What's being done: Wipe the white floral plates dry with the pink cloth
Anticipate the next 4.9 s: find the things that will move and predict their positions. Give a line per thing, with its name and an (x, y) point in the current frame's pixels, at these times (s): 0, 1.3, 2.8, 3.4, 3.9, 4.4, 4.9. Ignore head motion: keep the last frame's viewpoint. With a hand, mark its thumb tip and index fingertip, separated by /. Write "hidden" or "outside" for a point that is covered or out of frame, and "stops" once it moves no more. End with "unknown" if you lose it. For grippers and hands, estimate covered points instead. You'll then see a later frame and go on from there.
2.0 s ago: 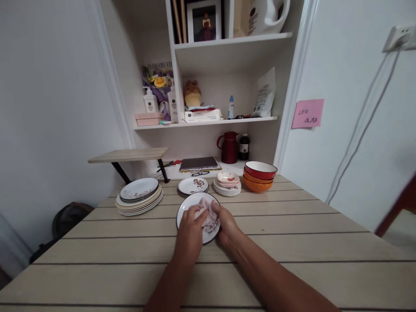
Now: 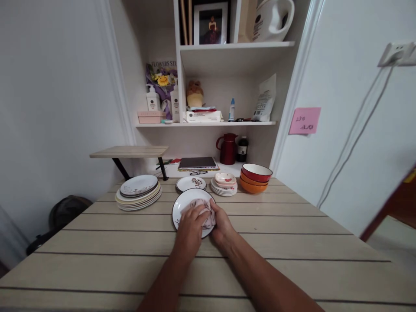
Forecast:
white floral plate with dark rim: (194, 214) (202, 209) (191, 221) (201, 209) (191, 218) (201, 208) (201, 205)
pink cloth: (202, 213) (189, 208) (194, 207) (193, 208) (200, 208) (194, 204) (207, 215)
left hand: (199, 225)/(212, 213) (187, 218)/(192, 209) (197, 220)/(203, 207) (194, 216)/(194, 206) (199, 219)/(206, 201) (191, 213)/(196, 199) (202, 222)/(213, 211)

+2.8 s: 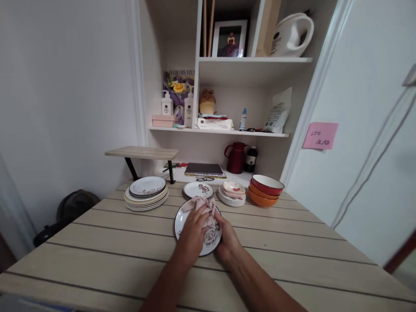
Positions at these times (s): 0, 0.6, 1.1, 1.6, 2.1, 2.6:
white floral plate with dark rim: (198, 227) (209, 216) (198, 225) (209, 215) (209, 212) (197, 225)
pink cloth: (202, 213) (200, 215) (208, 215) (202, 210) (215, 223) (196, 208)
left hand: (205, 227)/(212, 214) (201, 222)/(202, 212) (206, 227)/(215, 208) (198, 219)/(204, 205) (209, 230)/(222, 219) (194, 216)/(198, 202)
right hand: (212, 211)/(204, 210) (222, 206)/(210, 205) (213, 209)/(204, 207) (223, 204)/(210, 203) (221, 205)/(209, 206) (211, 211)/(202, 209)

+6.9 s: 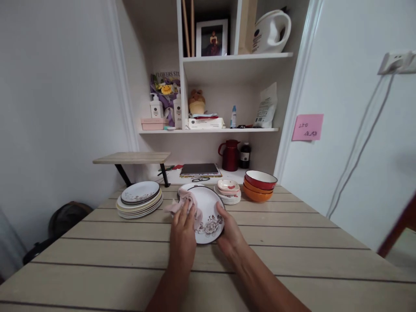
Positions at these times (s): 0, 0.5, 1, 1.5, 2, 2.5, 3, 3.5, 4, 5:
white floral plate with dark rim: (203, 215) (195, 222) (206, 213) (191, 228) (202, 217) (192, 226) (210, 210) (189, 232) (205, 215) (190, 225)
pink cloth: (185, 206) (201, 206) (199, 216) (199, 213) (193, 209) (199, 212) (206, 220) (195, 217) (203, 222) (203, 219)
left hand: (192, 220)/(197, 206) (206, 228)/(214, 217) (203, 228)/(209, 229) (201, 226)/(208, 223) (197, 225)/(205, 214) (198, 225)/(207, 213) (205, 234)/(215, 223) (194, 226)/(201, 214) (204, 234)/(213, 224) (203, 233)/(214, 225)
right hand: (215, 203)/(206, 201) (210, 207)/(199, 209) (220, 202)/(207, 204) (206, 210)/(195, 212) (218, 203)/(205, 204) (207, 209)/(196, 210) (223, 202)/(212, 202) (205, 212)/(193, 213) (218, 204)/(206, 206) (208, 208)/(197, 212)

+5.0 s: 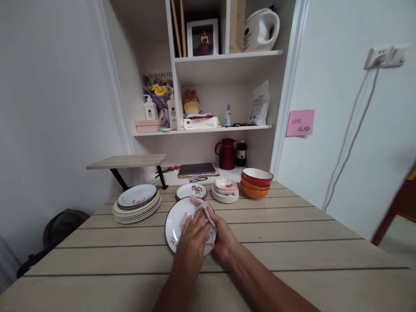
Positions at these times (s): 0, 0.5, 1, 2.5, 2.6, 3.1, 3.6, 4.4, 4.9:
white floral plate with dark rim: (189, 227) (190, 233) (184, 241) (196, 226) (192, 235) (199, 220) (201, 217) (196, 228) (190, 228)
pink cloth: (202, 220) (188, 223) (192, 226) (190, 225) (182, 221) (204, 221) (199, 215) (196, 229) (186, 230)
left hand: (202, 234)/(213, 225) (193, 226)/(193, 221) (198, 225)/(198, 220) (193, 226)/(192, 219) (187, 223)/(185, 216) (211, 238)/(213, 222) (166, 217)/(163, 207) (180, 221)/(192, 214) (177, 223)/(187, 215)
right hand: (206, 208)/(196, 213) (204, 211)/(191, 217) (199, 214)/(188, 221) (209, 207)/(195, 211) (204, 210)/(192, 215) (213, 206)/(200, 212) (214, 209)/(200, 207) (207, 208)/(203, 207) (192, 242)/(188, 212)

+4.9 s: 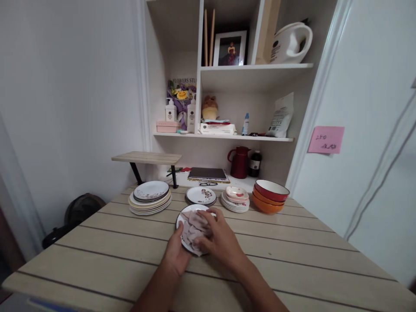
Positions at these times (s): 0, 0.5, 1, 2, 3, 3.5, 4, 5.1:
white floral plate with dark rim: (198, 229) (208, 239) (204, 231) (210, 242) (205, 232) (210, 238) (193, 226) (208, 234)
pink cloth: (195, 230) (206, 217) (198, 240) (204, 215) (210, 223) (203, 221) (204, 233) (196, 228)
left hand: (186, 221)/(196, 216) (198, 223)/(208, 220) (192, 220)/(203, 219) (197, 220)/(210, 221) (190, 219)/(202, 216) (197, 221)/(208, 220) (182, 218)/(190, 214) (194, 220)/(206, 219)
right hand: (200, 242)/(199, 213) (208, 228)/(204, 215) (206, 253)/(195, 240) (209, 228)/(201, 215) (215, 232)/(210, 220) (206, 232)/(198, 220) (207, 241)/(202, 232) (203, 243)/(191, 224)

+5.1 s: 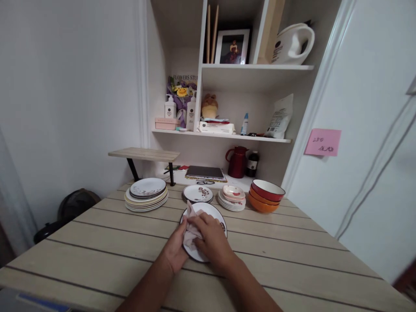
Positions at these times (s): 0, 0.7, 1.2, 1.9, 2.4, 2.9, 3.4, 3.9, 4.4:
white floral plate with dark rim: (203, 231) (189, 222) (192, 223) (196, 219) (201, 221) (199, 223) (192, 231) (195, 227) (196, 224)
pink cloth: (192, 225) (190, 222) (192, 223) (196, 220) (200, 222) (204, 225) (201, 222) (184, 215) (194, 216)
left hand: (191, 218)/(202, 217) (182, 219)/(185, 214) (185, 219)/(189, 214) (188, 215)/(187, 209) (177, 213)/(168, 200) (201, 228)/(205, 215) (207, 234)/(209, 216) (191, 221)/(189, 213) (200, 227)/(203, 212)
right hand: (199, 240)/(187, 221) (210, 214)/(213, 195) (203, 217)/(194, 217) (209, 215)/(199, 213) (213, 214)/(204, 211) (214, 209)/(203, 211) (210, 209)/(196, 212) (210, 210)/(197, 211) (213, 209)/(199, 211)

